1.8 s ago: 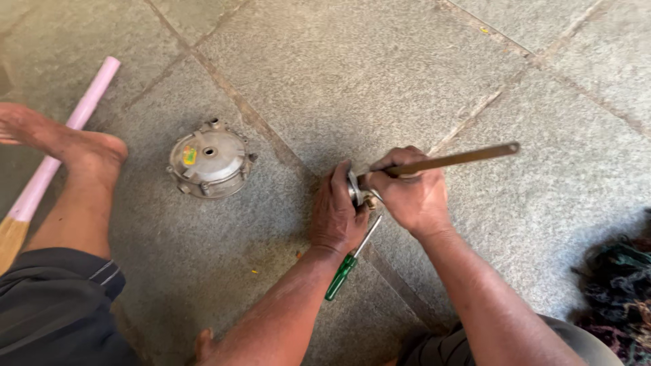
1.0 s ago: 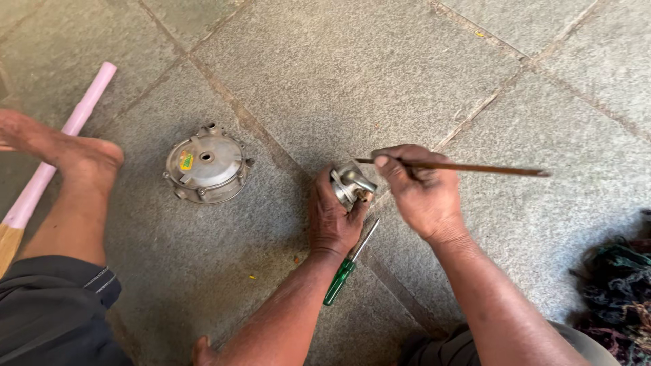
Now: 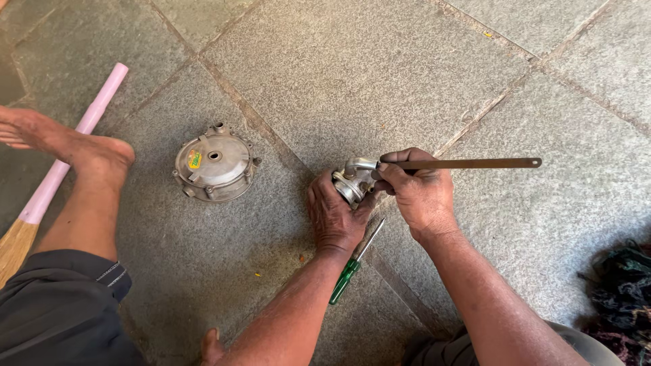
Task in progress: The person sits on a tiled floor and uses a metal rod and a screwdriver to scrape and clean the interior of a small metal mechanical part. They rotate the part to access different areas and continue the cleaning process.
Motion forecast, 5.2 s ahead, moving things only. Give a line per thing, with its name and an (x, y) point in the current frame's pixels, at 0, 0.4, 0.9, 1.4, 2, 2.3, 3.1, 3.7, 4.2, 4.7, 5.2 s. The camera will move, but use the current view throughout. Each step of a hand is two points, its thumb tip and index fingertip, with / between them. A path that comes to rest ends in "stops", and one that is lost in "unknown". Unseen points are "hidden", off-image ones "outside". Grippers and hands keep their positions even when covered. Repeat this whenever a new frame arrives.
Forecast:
rusty hacksaw blade: (453, 164) (432, 186) (438, 191) (440, 200) (439, 200) (430, 214) (451, 188) (453, 171) (452, 163) (442, 161) (443, 162)
left hand: (378, 198)/(335, 168) (377, 199)/(334, 167) (378, 198)/(334, 167) (371, 197)/(334, 169) (374, 198)/(334, 168) (364, 194)/(335, 168) (374, 196)/(334, 167) stops
right hand: (384, 169)/(383, 165) (379, 179)/(375, 178) (378, 180)/(378, 177) (379, 180)/(382, 178) (384, 179)/(387, 176) (377, 188)/(380, 186) (390, 173)/(395, 172) (386, 175)/(386, 171) (387, 173)/(386, 169) (383, 180)/(382, 175) (381, 184)/(381, 176)

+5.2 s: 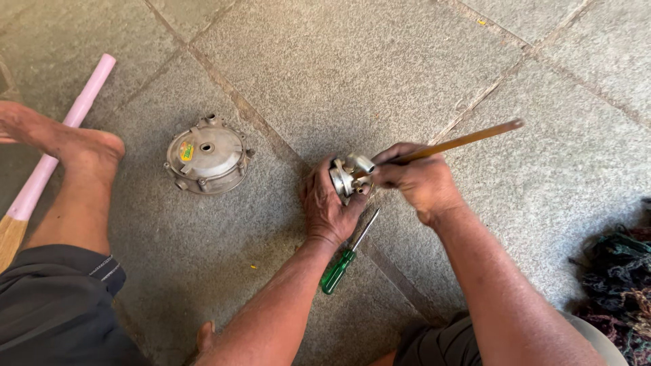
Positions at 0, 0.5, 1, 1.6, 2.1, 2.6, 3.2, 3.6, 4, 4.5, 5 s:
rusty hacksaw blade: (437, 149) (438, 146) (459, 141) (458, 140) (455, 137) (456, 138) (445, 147) (453, 143) (451, 147) (441, 140) (455, 141)
right hand: (375, 173)/(376, 165) (372, 171)/(371, 165) (386, 161)/(387, 158) (382, 162)/(384, 158) (382, 163)/(382, 158) (383, 164)/(384, 158) (384, 165)/(383, 162) (385, 166)/(385, 162) (384, 165)/(383, 163) (387, 161)/(386, 163) (390, 158)/(389, 160)

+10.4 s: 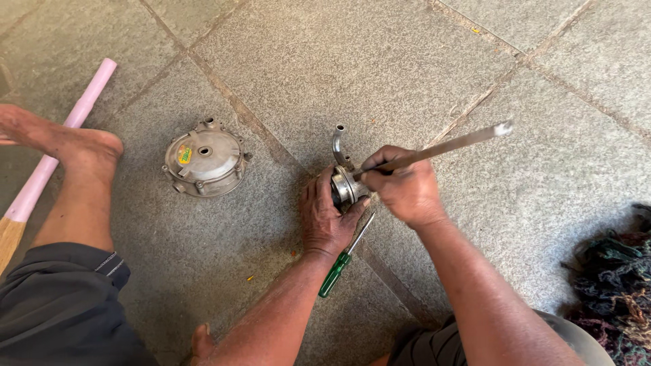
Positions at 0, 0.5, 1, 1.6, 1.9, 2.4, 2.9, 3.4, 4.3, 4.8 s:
rusty hacksaw blade: (432, 151) (436, 148) (435, 143) (453, 142) (464, 142) (447, 141) (456, 139) (438, 144) (448, 147) (439, 143)
right hand: (367, 174)/(367, 171) (366, 170)/(367, 170) (374, 168)/(376, 166) (380, 165)/(380, 163) (385, 164)/(387, 161) (385, 167)/(385, 164) (384, 167)/(383, 167) (374, 168)/(373, 167) (374, 167)/(375, 164) (371, 172)/(370, 167)

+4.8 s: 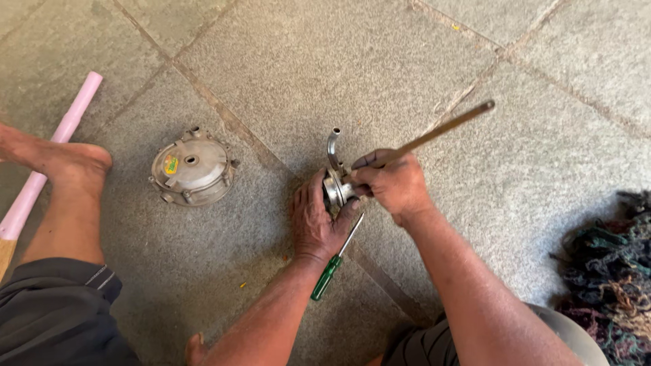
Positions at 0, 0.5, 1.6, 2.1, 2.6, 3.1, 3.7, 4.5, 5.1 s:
small silver metal part with curved pipe: (339, 187) (340, 188) (342, 185) (339, 184) (331, 179) (329, 178) (329, 181) (327, 162) (323, 167)
rusty hacksaw blade: (422, 140) (406, 141) (427, 135) (421, 139) (431, 136) (426, 140) (421, 142) (420, 171) (420, 171)
left hand: (360, 203)/(323, 168) (363, 204)/(324, 170) (359, 202)/(325, 169) (360, 201)/(323, 168) (334, 191)/(315, 177) (349, 195)/(307, 164) (354, 196)/(310, 167) (331, 188)/(288, 152) (316, 176)/(300, 144)
right hand: (357, 173)/(356, 168) (353, 175)/(352, 175) (358, 170)/(357, 166) (359, 170)/(359, 165) (366, 164)/(365, 160) (362, 165)/(360, 159) (363, 162)/(365, 159) (341, 179)/(342, 150) (338, 193)/(335, 148)

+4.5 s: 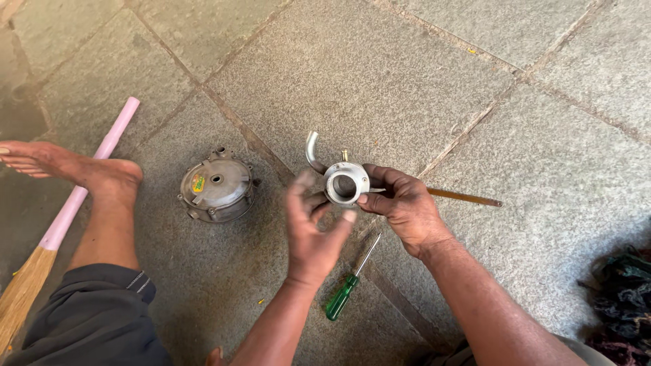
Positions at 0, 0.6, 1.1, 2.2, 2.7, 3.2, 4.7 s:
small silver metal part with curved pipe: (345, 183) (341, 189) (345, 187) (319, 188) (327, 189) (326, 182) (326, 180)
green-handled screwdriver: (354, 278) (354, 278) (354, 278) (354, 278) (368, 237) (358, 221) (352, 226)
left hand: (349, 209)/(308, 174) (334, 198)/(319, 166) (322, 176)/(345, 177) (308, 174)/(315, 178) (317, 182)/(312, 183) (311, 173)/(299, 191) (313, 174)/(285, 193)
right hand: (358, 200)/(360, 171) (355, 214)/(352, 170) (352, 215)/(352, 166) (341, 265)/(361, 239) (357, 249)/(361, 231) (353, 225)/(359, 202) (350, 222)/(351, 217)

